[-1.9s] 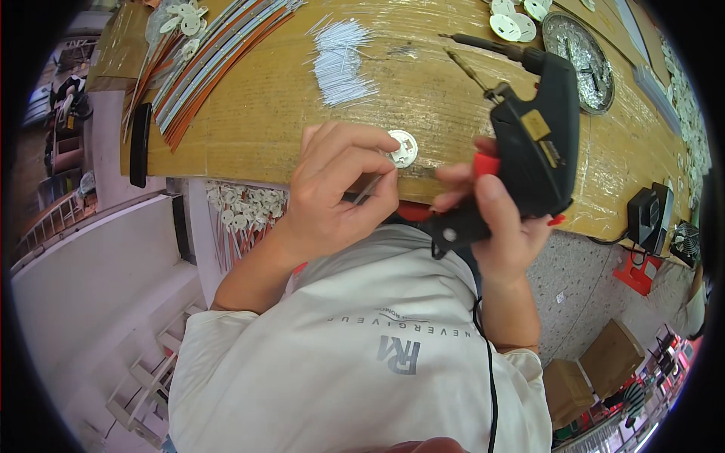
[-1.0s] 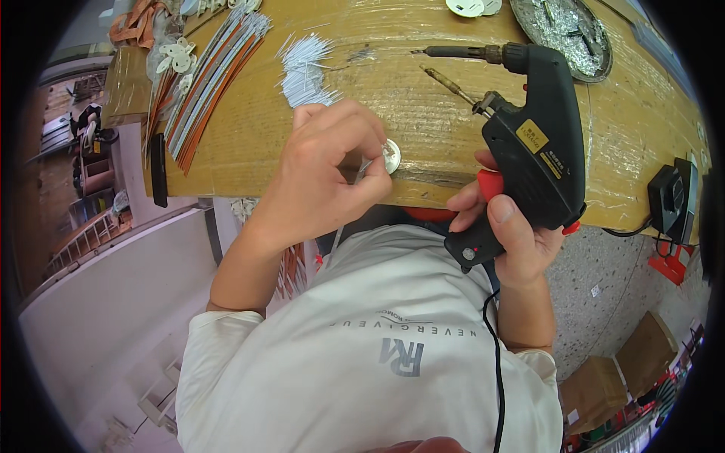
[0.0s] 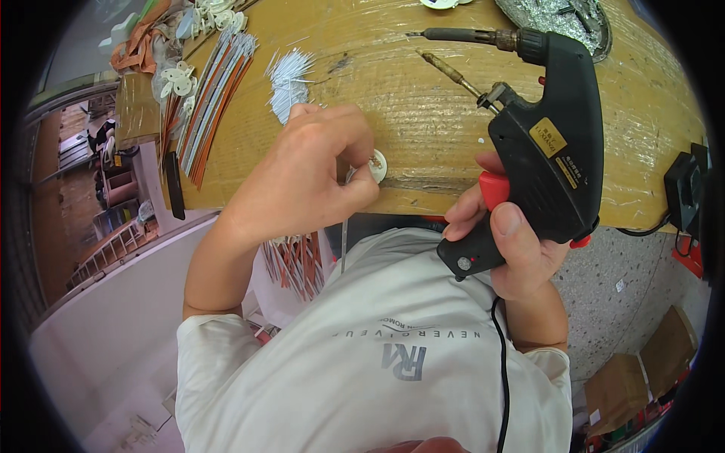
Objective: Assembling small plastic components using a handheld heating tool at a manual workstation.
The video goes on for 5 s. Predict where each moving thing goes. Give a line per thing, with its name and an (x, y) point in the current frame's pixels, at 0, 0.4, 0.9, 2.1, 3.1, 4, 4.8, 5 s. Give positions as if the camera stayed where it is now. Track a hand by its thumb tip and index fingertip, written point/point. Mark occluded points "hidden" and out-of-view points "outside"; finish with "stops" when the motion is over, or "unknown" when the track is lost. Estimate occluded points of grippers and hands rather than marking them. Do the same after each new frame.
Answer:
black soldering gun with red trigger: (552, 155) (552, 155) (545, 156) (518, 192) (482, 210) (513, 207) (533, 203) (500, 201)
round white plastic base: (374, 165) (373, 166) (373, 166) (375, 166) (375, 165) (374, 166) (376, 184) (376, 220)
thin LED light strip with wire leads: (344, 232) (344, 232) (345, 233) (344, 234) (344, 234) (343, 235) (334, 249) (336, 235)
left hand: (360, 169)/(353, 163) (359, 169)/(354, 163) (362, 171)/(353, 163) (360, 171)/(351, 168) (362, 171)/(352, 168) (363, 172)/(352, 170) (379, 212)/(375, 164) (386, 259)/(380, 198)
right hand: (503, 202)/(484, 149) (500, 208)/(482, 150) (500, 212)/(483, 148) (487, 256)/(475, 210) (465, 259)/(463, 255) (489, 264)/(477, 228) (485, 262)/(466, 204) (462, 271)/(435, 190)

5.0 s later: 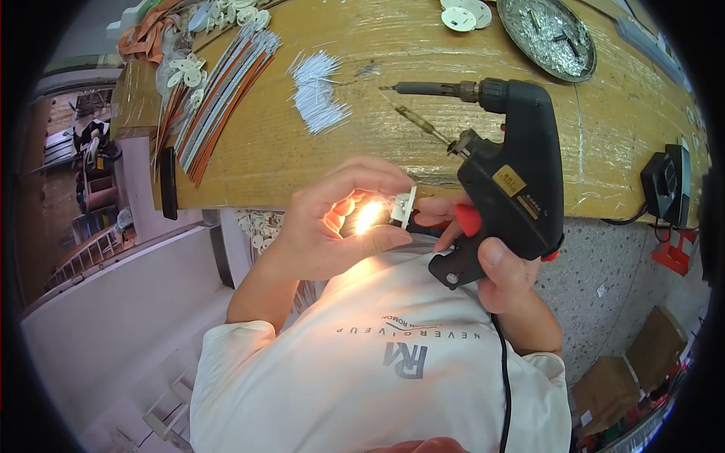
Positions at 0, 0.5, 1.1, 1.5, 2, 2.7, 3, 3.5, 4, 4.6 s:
black soldering gun with red trigger: (517, 187) (499, 192) (589, 111) (576, 119) (589, 136) (589, 139) (585, 132) stops
round white plastic base: (406, 207) (396, 217) (235, 234) hidden hidden hidden hidden hidden hidden hidden
thin LED light strip with wire leads: (362, 224) (350, 226) (242, 269) hidden hidden hidden hidden hidden hidden hidden
round white plastic base: (458, 19) (458, 19) (458, 19) (458, 19) (458, 19) (405, 86) (371, 155) (372, 153) (364, 161) (364, 161)
left hand: (409, 248)/(407, 189) (401, 247)/(404, 199) (238, 240)/(233, 235) (251, 233)/(243, 231) (318, 104)/(309, 84) (402, 86)/(406, 73) (362, 163)/(368, 141) (373, 159)/(373, 134) (369, 170)/(359, 148) (329, 129)/(325, 130)
right hand: (493, 243)/(456, 182) (462, 257)/(441, 189) (586, 163)/(540, 121) (571, 160)/(530, 123) (574, 166)/(540, 126) (573, 167)/(539, 126) (568, 163)/(532, 123) (569, 165)/(534, 126) (567, 162)/(534, 124) (562, 166)/(531, 126)

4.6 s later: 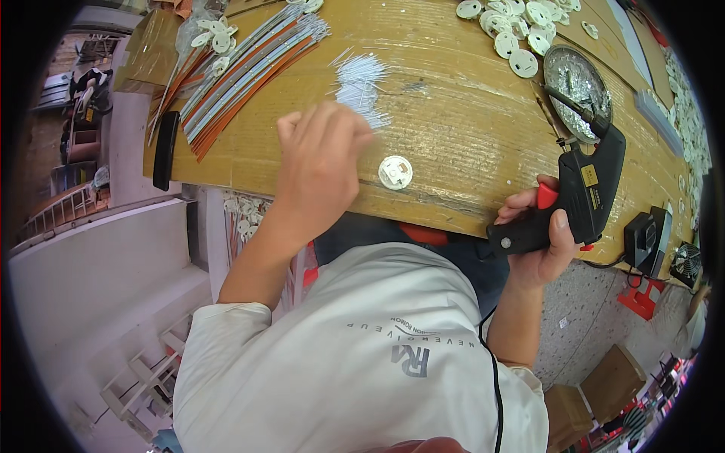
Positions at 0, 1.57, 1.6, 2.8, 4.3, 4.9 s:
black soldering gun with red trigger: (587, 189) (495, 218) (495, 218) (513, 214) (519, 168) (541, 187)
left hand: (367, 133)/(364, 133) (389, 176)/(386, 172) (389, 176)/(387, 173) (388, 175)/(385, 172) (397, 168)/(396, 162) (395, 166)/(393, 163)
right hand: (567, 214)/(545, 173) (480, 260)/(484, 243) (480, 259)/(484, 243) (491, 253)/(495, 226) (493, 206)/(472, 158) (517, 222)/(495, 174)

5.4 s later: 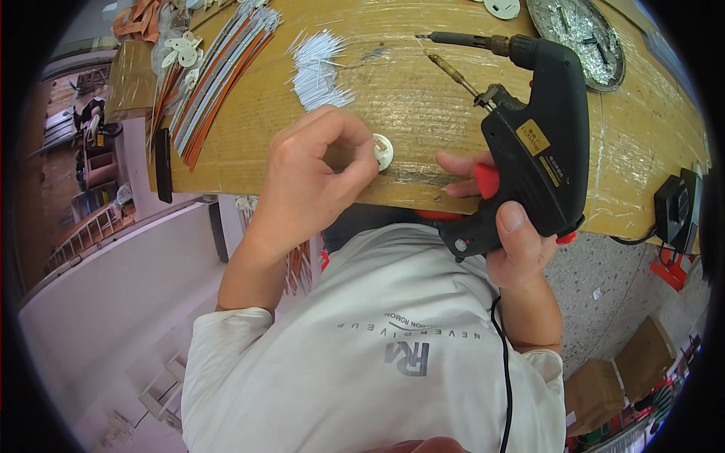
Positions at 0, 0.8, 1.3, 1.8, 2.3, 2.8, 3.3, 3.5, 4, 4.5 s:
black soldering gun with red trigger: (539, 153) (533, 152) (533, 153) (533, 153) (528, 157) (504, 198) (495, 200) (499, 195) (490, 196) (489, 195)
right hand: (503, 202)/(477, 149) (501, 204)/(477, 145) (498, 196)/(473, 162) (498, 197)/(474, 160) (503, 211)/(484, 161) (494, 250)/(494, 207) (488, 251)/(484, 237) (489, 252)/(485, 216) (484, 246)/(479, 234) (485, 246)/(479, 234)

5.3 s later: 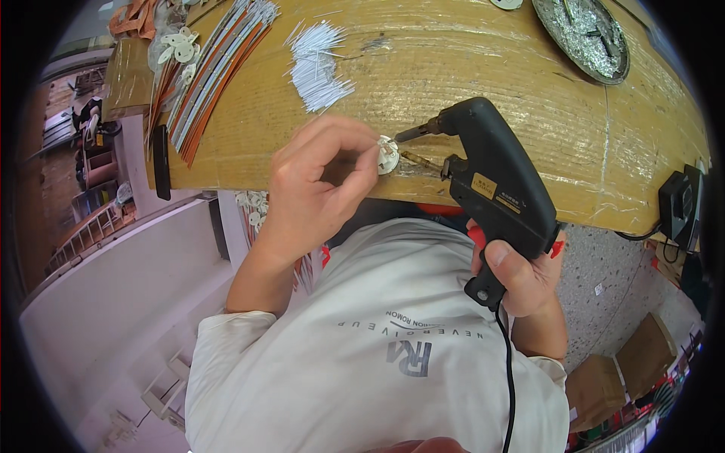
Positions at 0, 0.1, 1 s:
black soldering gun with red trigger: (501, 189) (505, 188) (521, 194)
round white plastic base: (386, 154) (387, 153) (428, 211)
left hand: (374, 153)/(371, 149) (374, 153)/(372, 150) (413, 217)/(415, 217)
right hand: (491, 252)/(492, 191) (493, 251)/(491, 191) (441, 237)/(442, 218)

